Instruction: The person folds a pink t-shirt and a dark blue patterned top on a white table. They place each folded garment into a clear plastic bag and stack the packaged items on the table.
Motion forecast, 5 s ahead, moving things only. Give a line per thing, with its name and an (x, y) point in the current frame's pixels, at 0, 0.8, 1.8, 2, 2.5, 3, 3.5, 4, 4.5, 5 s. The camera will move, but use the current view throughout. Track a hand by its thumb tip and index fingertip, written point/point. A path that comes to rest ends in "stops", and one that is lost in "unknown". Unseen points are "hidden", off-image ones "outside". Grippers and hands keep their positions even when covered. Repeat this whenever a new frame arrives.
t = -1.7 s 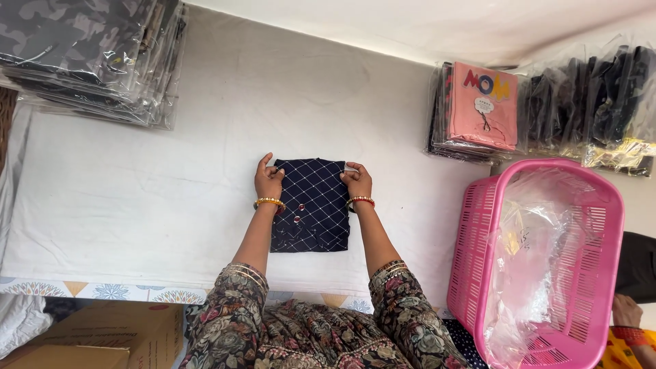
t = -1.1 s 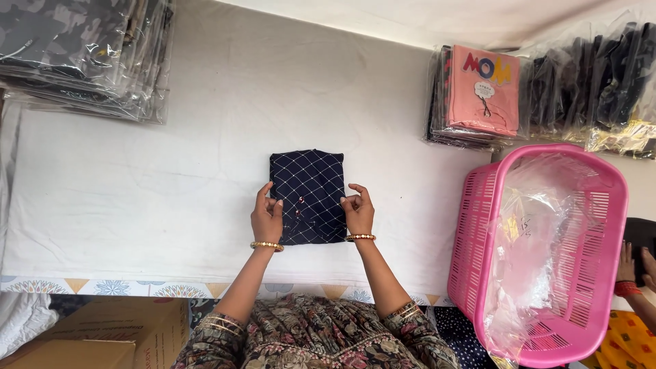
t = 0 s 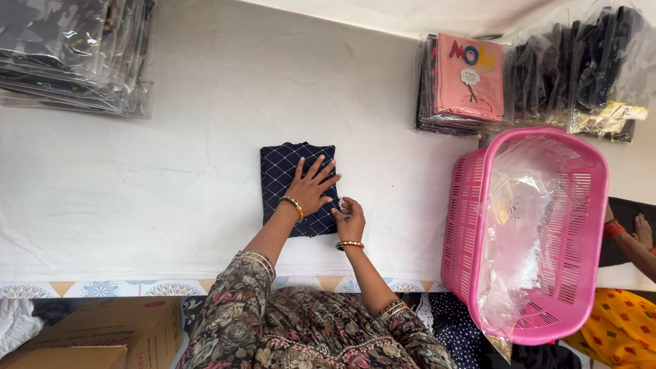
left hand: (330, 198)/(339, 176) (331, 203)/(338, 177) (333, 213)/(332, 181) (321, 215)/(325, 189) (292, 176)/(290, 152) (297, 178)/(289, 152) (258, 165)/(260, 158) (269, 155)/(274, 163) (259, 152)/(258, 157) (269, 171)/(270, 175)
right hand: (332, 209)/(342, 198) (337, 210)/(336, 195) (336, 205)/(339, 200) (337, 210)/(339, 204) (301, 178)/(305, 154) (300, 177)/(304, 154) (302, 179)/(309, 154) stops

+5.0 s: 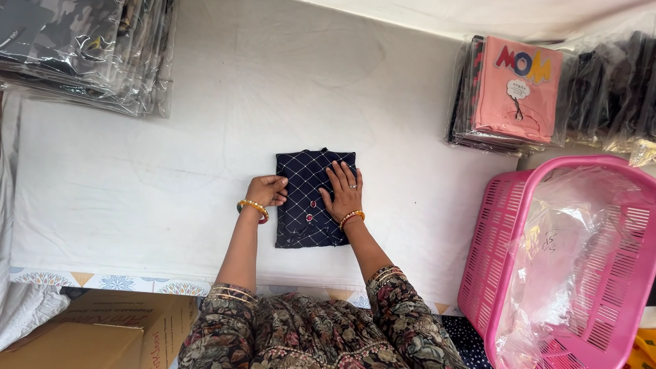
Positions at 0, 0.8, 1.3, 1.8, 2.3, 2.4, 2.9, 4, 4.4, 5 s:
left hand: (286, 177)/(287, 180) (294, 197)/(284, 204) (293, 208)/(280, 203) (284, 211)/(283, 212) (284, 220)/(274, 219) (285, 220)/(276, 216) (285, 225)/(269, 209) (312, 183)/(311, 157) (312, 183)/(312, 157) (292, 252)/(289, 226)
right hand: (319, 188)/(327, 167) (320, 188)/(328, 168) (323, 192)/(330, 172) (347, 221)/(352, 216) (342, 225)/(347, 229) (342, 226)/(346, 229) (344, 232)/(358, 215) (315, 183)/(323, 159) (316, 184)/(324, 159) (322, 252)/(329, 227)

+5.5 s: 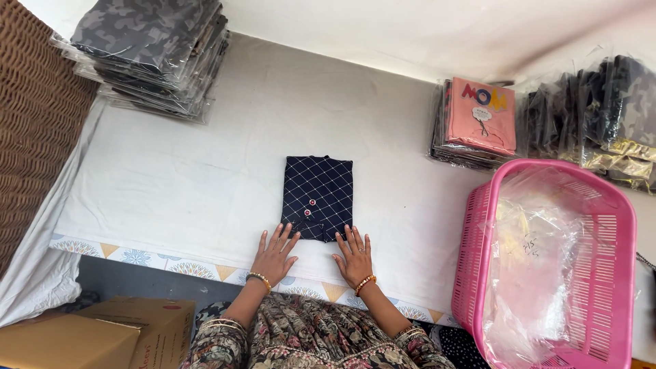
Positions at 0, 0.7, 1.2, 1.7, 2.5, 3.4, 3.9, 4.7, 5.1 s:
dark blue patterned top: (318, 198) (318, 198) (318, 198) (318, 198) (318, 198) (320, 202) (325, 200) (345, 210) (370, 215)
clear plastic bag: (532, 256) (532, 256) (531, 261) (425, 146) (257, 182) (228, 179) (228, 179) (233, 174) (245, 181)
left hand: (298, 255)/(300, 231) (297, 258)/(297, 234) (298, 253)/(295, 229) (295, 227)/(290, 210) (230, 212)/(211, 194) (293, 212)/(285, 216) (331, 225)/(316, 202) (249, 211)/(253, 207) (292, 227)/(305, 206)
right hand: (332, 254)/(336, 232) (492, 218)/(500, 210) (510, 228)/(523, 231) (409, 204)/(399, 189) (356, 223)/(367, 205) (337, 206)/(343, 205) (331, 210)/(334, 197) (351, 220)/(358, 206) (376, 230)/(383, 216)

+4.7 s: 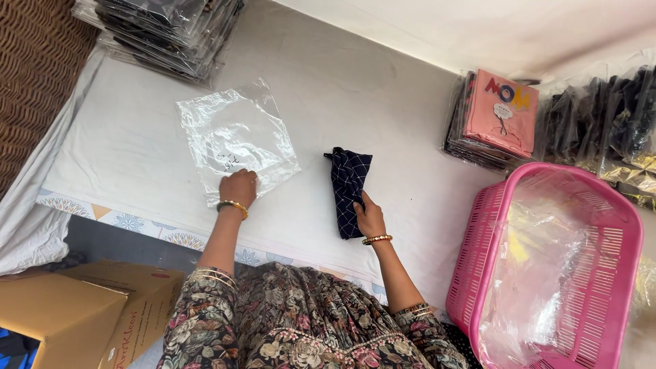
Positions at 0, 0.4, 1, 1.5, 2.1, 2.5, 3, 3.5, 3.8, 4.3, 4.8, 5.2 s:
dark blue patterned top: (350, 193) (375, 201) (342, 204) (320, 219) (335, 226) (333, 203) (348, 190) (346, 195) (343, 198) (348, 190) (347, 178) (346, 173)
clear plastic bag: (238, 144) (249, 152) (261, 164) (254, 173) (283, 164) (325, 176) (342, 178) (341, 178) (338, 179) (340, 175) stops
left hand: (252, 183)/(255, 180) (293, 205)/(308, 184) (308, 204)/(313, 196) (312, 196)/(322, 189) (329, 209)/(341, 200) (357, 240)/(375, 236) (364, 250)/(368, 216) (338, 258)/(337, 252) (355, 281)/(354, 274) (334, 277)/(341, 261) (329, 274)/(342, 253) (328, 259)/(334, 245)
right hand: (355, 204)/(363, 190) (380, 216)/(388, 203) (358, 232)/(356, 213) (352, 239)/(335, 221) (349, 237)/(338, 215) (345, 229)/(351, 205) (353, 214)/(359, 185) (344, 226)/(343, 207) (330, 256)/(322, 227) (346, 224)/(333, 207) (344, 214)/(340, 209) (350, 219)/(337, 198)

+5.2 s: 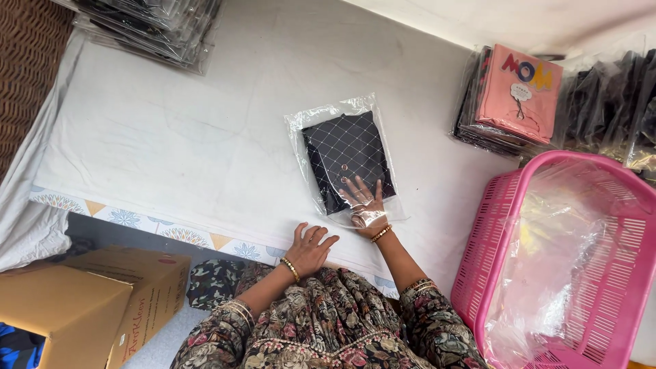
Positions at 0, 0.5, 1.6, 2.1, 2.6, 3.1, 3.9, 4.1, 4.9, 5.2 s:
dark blue patterned top: (348, 162) (348, 158) (337, 145) (340, 148) (336, 159) (337, 165) stops
clear plastic bag: (345, 161) (345, 156) (342, 152) (348, 157) (340, 168) (341, 177) stops
left hand: (329, 250)/(336, 236) (333, 244)/(336, 223) (332, 256)/(337, 230) (332, 227)/(332, 208) (311, 231)/(316, 227) (290, 241)/(295, 242) (295, 246)/(300, 254) (288, 235)/(285, 233) (302, 209)/(294, 196) (304, 210)/(302, 213)
right hand: (353, 209)/(339, 188) (319, 190)/(322, 165) (330, 158)/(336, 135) (371, 220)/(379, 200) (408, 200)/(408, 197) (387, 214)/(393, 208) (295, 206)/(290, 182) (349, 194)/(352, 178) (387, 213)/(387, 212) (388, 204)/(385, 209)

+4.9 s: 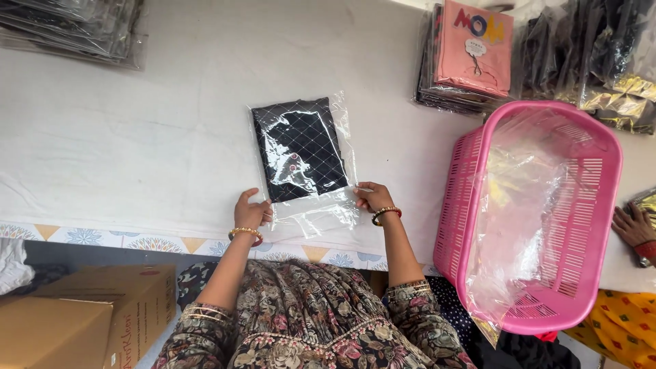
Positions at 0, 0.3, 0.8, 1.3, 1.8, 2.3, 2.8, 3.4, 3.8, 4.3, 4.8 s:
dark blue patterned top: (300, 150) (301, 151) (304, 153) (308, 181) (309, 175) stops
clear plastic bag: (305, 161) (306, 162) (306, 152) (311, 181) (312, 174) stops
left hand: (270, 198)/(260, 186) (272, 198)/(271, 202) (263, 182)/(259, 196) (274, 214)/(259, 209) (276, 199)/(265, 185) (310, 199)/(312, 174) (311, 197)/(312, 171) (305, 157)/(301, 131) (287, 171)/(271, 145) (275, 200)/(256, 194) (274, 201)/(263, 194)
right hand: (356, 189)/(356, 188) (355, 180)/(354, 186) (363, 169)/(369, 179) (354, 206)/(362, 199) (358, 196)/(367, 181) (313, 191)/(319, 168) (313, 189)/(318, 167) (308, 156)/(310, 132) (343, 169)/(352, 152) (353, 198)/(363, 194) (347, 192)/(351, 190)

